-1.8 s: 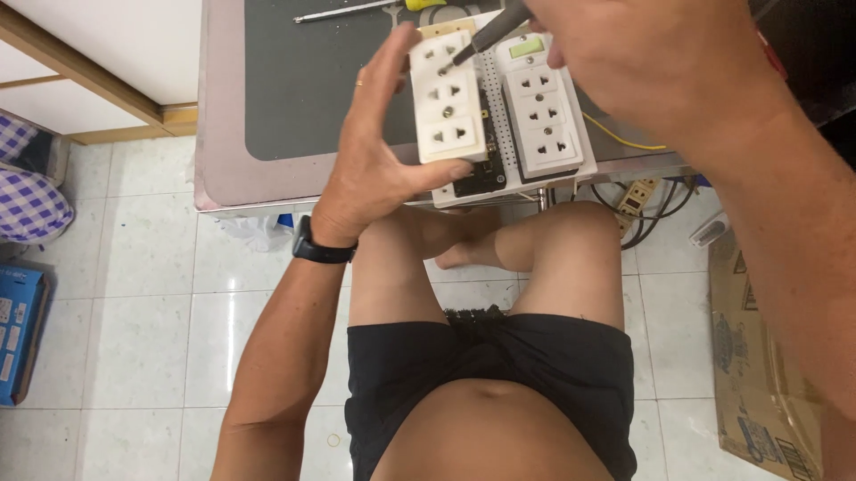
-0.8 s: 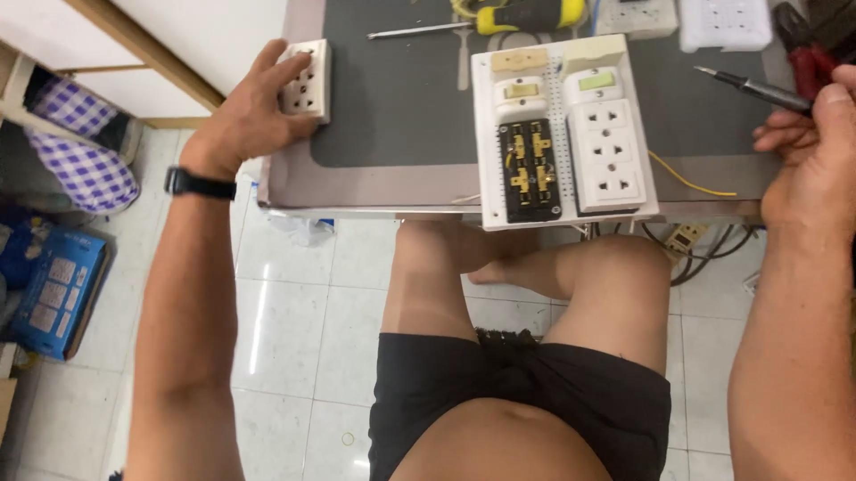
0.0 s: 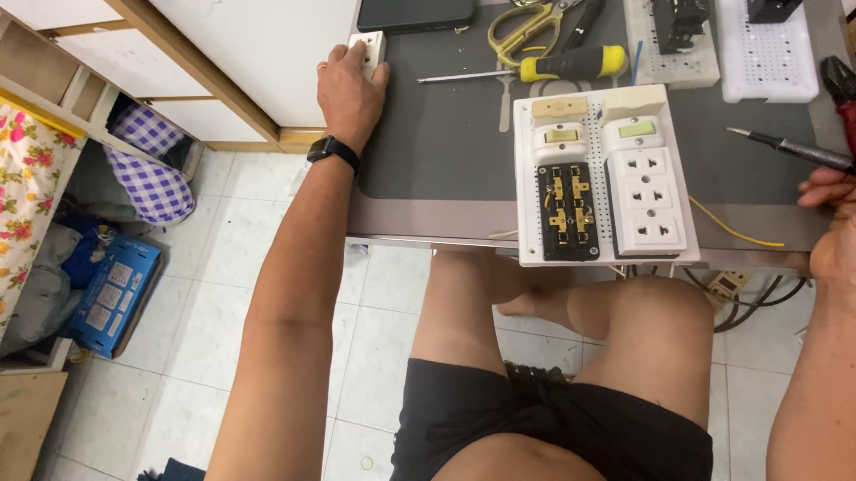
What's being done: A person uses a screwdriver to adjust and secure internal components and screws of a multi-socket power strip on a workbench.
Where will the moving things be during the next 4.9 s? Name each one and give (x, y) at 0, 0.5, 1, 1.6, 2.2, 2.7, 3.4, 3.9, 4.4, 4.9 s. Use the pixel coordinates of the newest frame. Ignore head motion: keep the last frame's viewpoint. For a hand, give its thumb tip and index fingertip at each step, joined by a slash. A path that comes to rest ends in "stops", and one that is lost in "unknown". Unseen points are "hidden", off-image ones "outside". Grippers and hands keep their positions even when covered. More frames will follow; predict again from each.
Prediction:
white three-outlet socket cover: (365, 56) (375, 61) (367, 91) stops
black screwdriver with blue end: (800, 148) (820, 142) (819, 132) (603, 156) (590, 157) (560, 129) hidden hidden (564, 134) (568, 130)
left hand: (381, 67)/(366, 62) (388, 82)/(368, 80) (560, 232)/(545, 170) (559, 236)/(544, 186) (558, 238)/(543, 188) (552, 237)/(539, 186) (553, 236)/(541, 187) (552, 238)/(537, 189) (550, 237)/(538, 191) (537, 210)/(539, 185)
right hand: outside/(816, 186) outside outside (623, 105)/(610, 121) (599, 111)/(580, 88) (571, 111)/(527, 88) unknown

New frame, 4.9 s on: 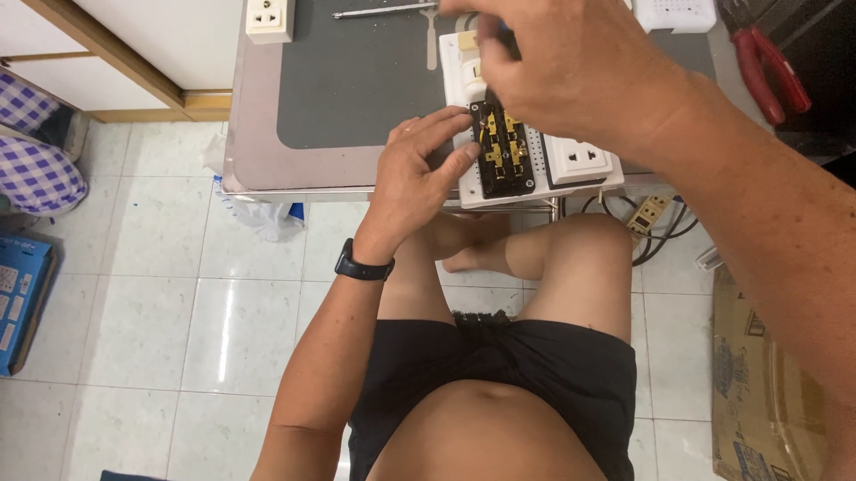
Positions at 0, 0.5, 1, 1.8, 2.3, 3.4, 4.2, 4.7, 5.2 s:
black screwdriver with blue end: (500, 48) (508, 50) (517, 49) (595, 60) (596, 119) (586, 115) (580, 119) stops
left hand: (475, 147)/(475, 122) (468, 123)/(470, 105) (478, 127)/(496, 139) (475, 116)/(492, 135) (473, 113)/(482, 133) (475, 124)/(492, 129) (479, 119)/(487, 131) (473, 122)/(481, 140) (470, 123)/(488, 129)
right hand: (499, 25)/(456, 10) (510, 26)/(463, 11) (510, 40)/(478, 9) (617, 15)/(613, 7) (606, 76)/(611, 33) (586, 74)/(587, 46) (589, 75)/(572, 46) (589, 72)/(572, 43) (586, 67)/(560, 41)

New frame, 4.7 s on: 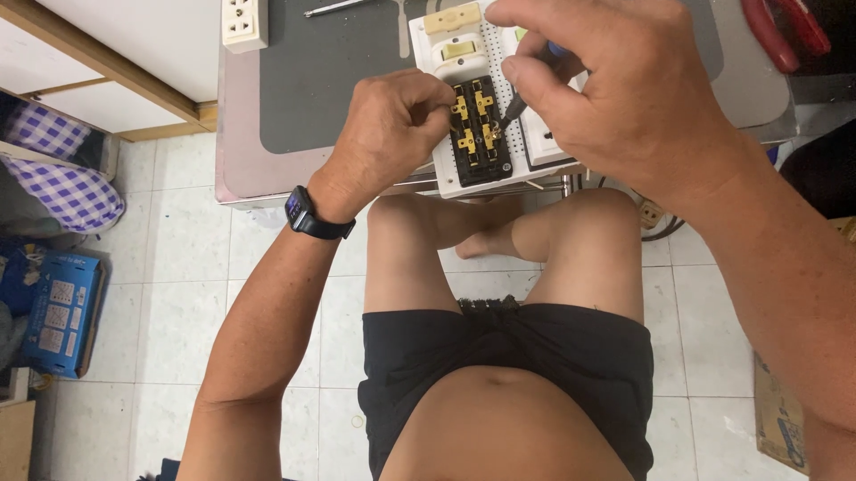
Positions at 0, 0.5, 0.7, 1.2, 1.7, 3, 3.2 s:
black screwdriver with blue end: (522, 96) (517, 97) (516, 97) (522, 92) (517, 78) (524, 85) (530, 89)
left hand: (430, 110)/(440, 128) (430, 110)/(451, 115) (426, 108)/(450, 105) (450, 109)/(461, 112) (432, 113)/(446, 128) (429, 116)/(443, 111) (423, 110)/(441, 107)
right hand: (526, 45)/(499, 17) (520, 40)/(488, 16) (517, 39)/(491, 19) (521, 39)/(496, 14) (493, 44)/(486, 28) (514, 53)/(491, 66) (523, 54)/(478, 61)

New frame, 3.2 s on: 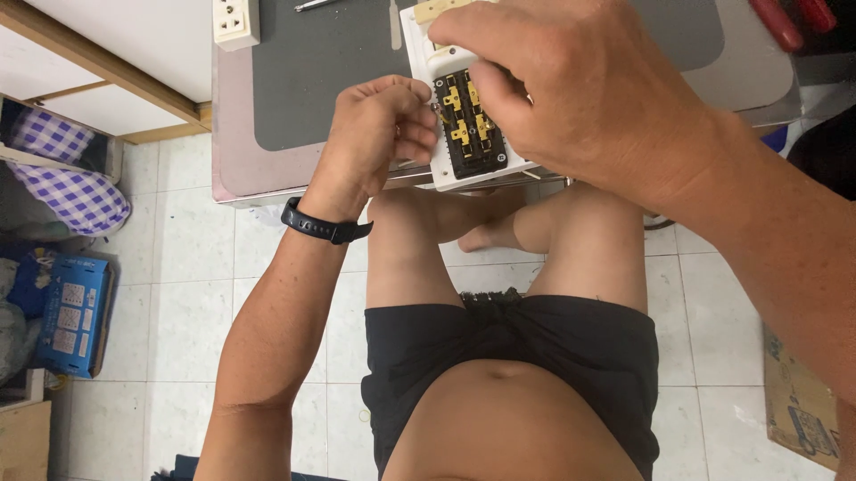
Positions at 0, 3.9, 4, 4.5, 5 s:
black screwdriver with blue end: (514, 80) hidden (493, 62) (493, 82) (490, 81)
left hand: (412, 105)/(430, 102) (493, 133)/(482, 107) (489, 126)/(483, 114) (486, 124)/(480, 122) (487, 116)/(473, 125)

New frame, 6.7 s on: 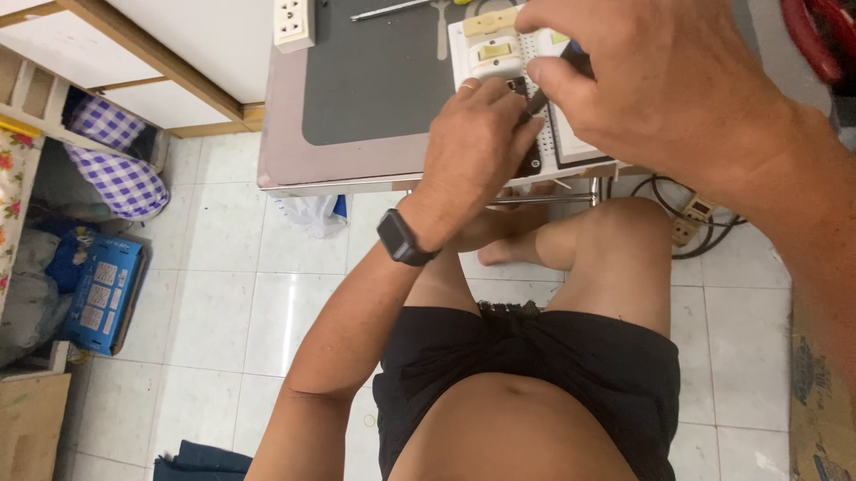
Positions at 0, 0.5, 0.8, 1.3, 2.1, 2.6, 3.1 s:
black screwdriver with blue end: (548, 88) (654, 26) (741, 40) (767, 42) (735, 50) (740, 51) (743, 51)
left hand: (540, 117)/(510, 130) (532, 106)/(513, 125) (543, 111)/(533, 108) (548, 98)/(528, 109) (507, 79)/(490, 108) (303, 6)/(289, 23) outside/(212, 30)
right hand: (547, 52)/(539, 25) outside/(746, 44) (804, 15)/(806, 17) (816, 19)/(816, 12) (801, 41)/(801, 31) unknown

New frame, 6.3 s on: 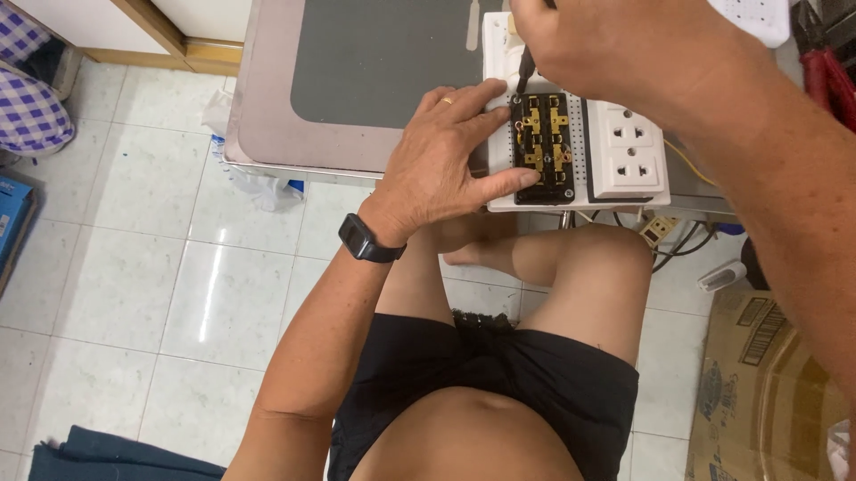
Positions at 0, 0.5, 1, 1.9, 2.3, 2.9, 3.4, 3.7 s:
black screwdriver with blue end: hidden hidden (523, 60) (528, 53) (545, 44) (545, 46) (553, 52) (552, 51)
left hand: (534, 177)/(506, 118) (532, 179)/(503, 119) (527, 177)/(501, 120) (524, 171)/(506, 117) (528, 168)/(509, 97) (497, 112)/(504, 74) (517, 104)/(521, 95) (506, 103)/(503, 122)

